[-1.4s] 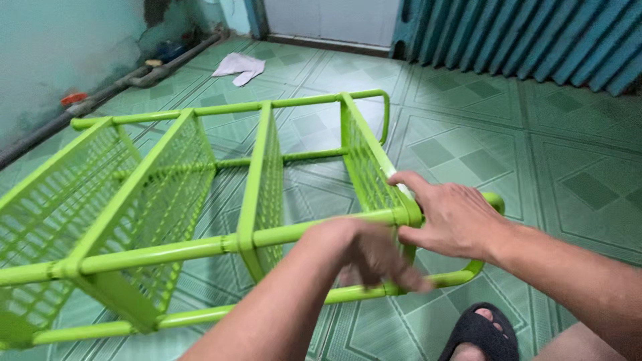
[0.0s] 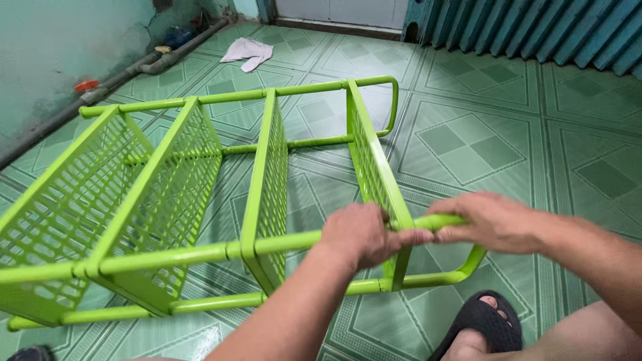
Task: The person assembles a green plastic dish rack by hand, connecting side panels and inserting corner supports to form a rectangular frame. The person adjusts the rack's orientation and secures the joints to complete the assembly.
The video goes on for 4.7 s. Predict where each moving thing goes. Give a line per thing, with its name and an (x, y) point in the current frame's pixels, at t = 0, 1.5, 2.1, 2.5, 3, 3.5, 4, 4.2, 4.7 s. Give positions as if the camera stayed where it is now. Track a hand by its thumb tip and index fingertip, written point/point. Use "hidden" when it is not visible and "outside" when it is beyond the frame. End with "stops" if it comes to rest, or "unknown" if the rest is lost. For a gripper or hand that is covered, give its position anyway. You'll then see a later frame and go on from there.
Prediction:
green plastic dish rack: (241, 201) (226, 182) (223, 183) (231, 184) (230, 185) (234, 182) (243, 187) (247, 191) (244, 193)
left hand: (429, 245)/(387, 236) (415, 212)/(379, 182) (412, 225)/(377, 188) (415, 224)/(380, 187) (419, 227)/(384, 193) (422, 225)/(383, 188) (417, 231)/(394, 208) (403, 234)/(390, 212) (322, 235)/(308, 211)
right hand: (433, 241)/(425, 225) (423, 197)/(434, 189) (417, 216)/(438, 211) (428, 196)/(433, 196) (426, 203)/(432, 198) (426, 205)/(435, 198) (436, 221)/(437, 209) (444, 233)/(439, 221) (450, 257)/(440, 239)

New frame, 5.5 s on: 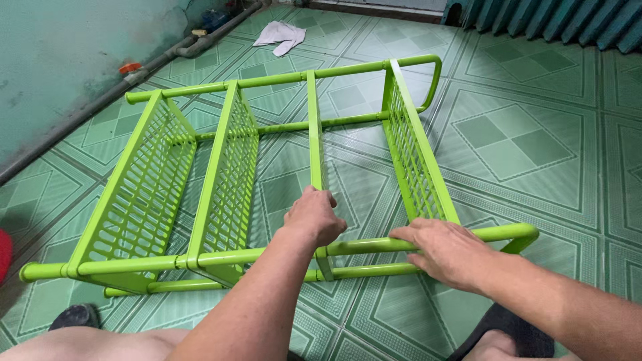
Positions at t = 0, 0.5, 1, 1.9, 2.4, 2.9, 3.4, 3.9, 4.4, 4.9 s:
left hand: (341, 228)/(331, 205) (328, 217)/(326, 213) (334, 225)/(335, 214) (337, 223)/(337, 216) stops
right hand: (410, 265)/(389, 234) (410, 253)/(391, 238) stops

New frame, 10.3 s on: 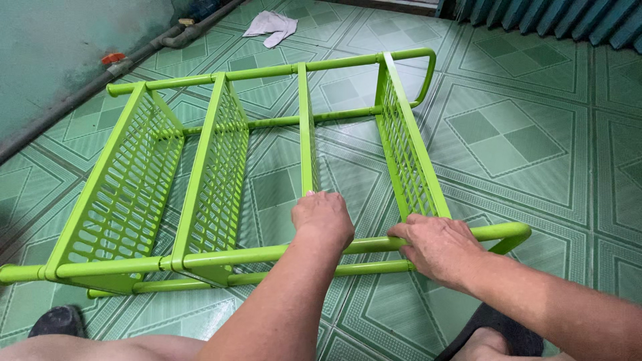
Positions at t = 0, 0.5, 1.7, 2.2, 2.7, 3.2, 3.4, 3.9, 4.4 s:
green plastic dish rack: (269, 174) (267, 171) (283, 139) (296, 128) (309, 77) (310, 69) (305, 69) stops
left hand: (335, 222)/(331, 214) (341, 214)/(309, 181) (391, 97)/(364, 56) (424, 44)/(403, 44) unknown
right hand: (404, 252)/(388, 232) (386, 250)/(372, 229) (405, 154)/(413, 148) (391, 159)/(409, 120) (422, 39)/(426, 44) (407, 13)/(421, 29) (405, 25)/(420, 29) (429, 29)/(442, 25) (433, 17)/(423, 1)

